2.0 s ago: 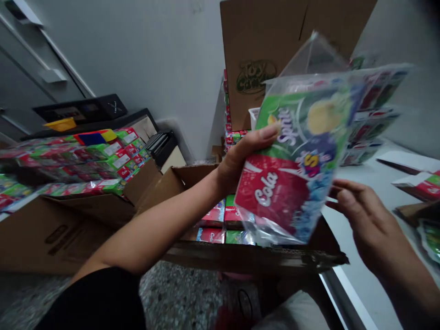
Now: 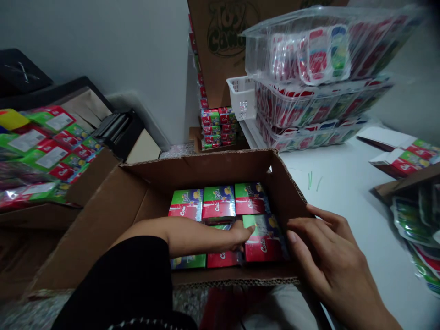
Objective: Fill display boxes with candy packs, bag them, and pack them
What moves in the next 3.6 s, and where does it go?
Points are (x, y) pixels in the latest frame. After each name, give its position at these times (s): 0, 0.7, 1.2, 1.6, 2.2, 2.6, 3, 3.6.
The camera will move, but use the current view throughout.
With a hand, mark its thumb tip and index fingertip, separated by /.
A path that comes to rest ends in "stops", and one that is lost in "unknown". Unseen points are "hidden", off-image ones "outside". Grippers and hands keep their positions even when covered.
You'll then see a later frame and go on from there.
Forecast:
bagged red and green candy display box: (263, 238) (261, 248) hidden hidden hidden hidden hidden hidden
empty open display box with white interior: hidden hidden hidden hidden hidden hidden outside (425, 266)
left hand: (255, 229)/(247, 233) (249, 219)/(240, 230) (371, 168)/(337, 174) unknown
right hand: (293, 240)/(289, 230) (296, 241)/(293, 233) outside/(429, 306) unknown

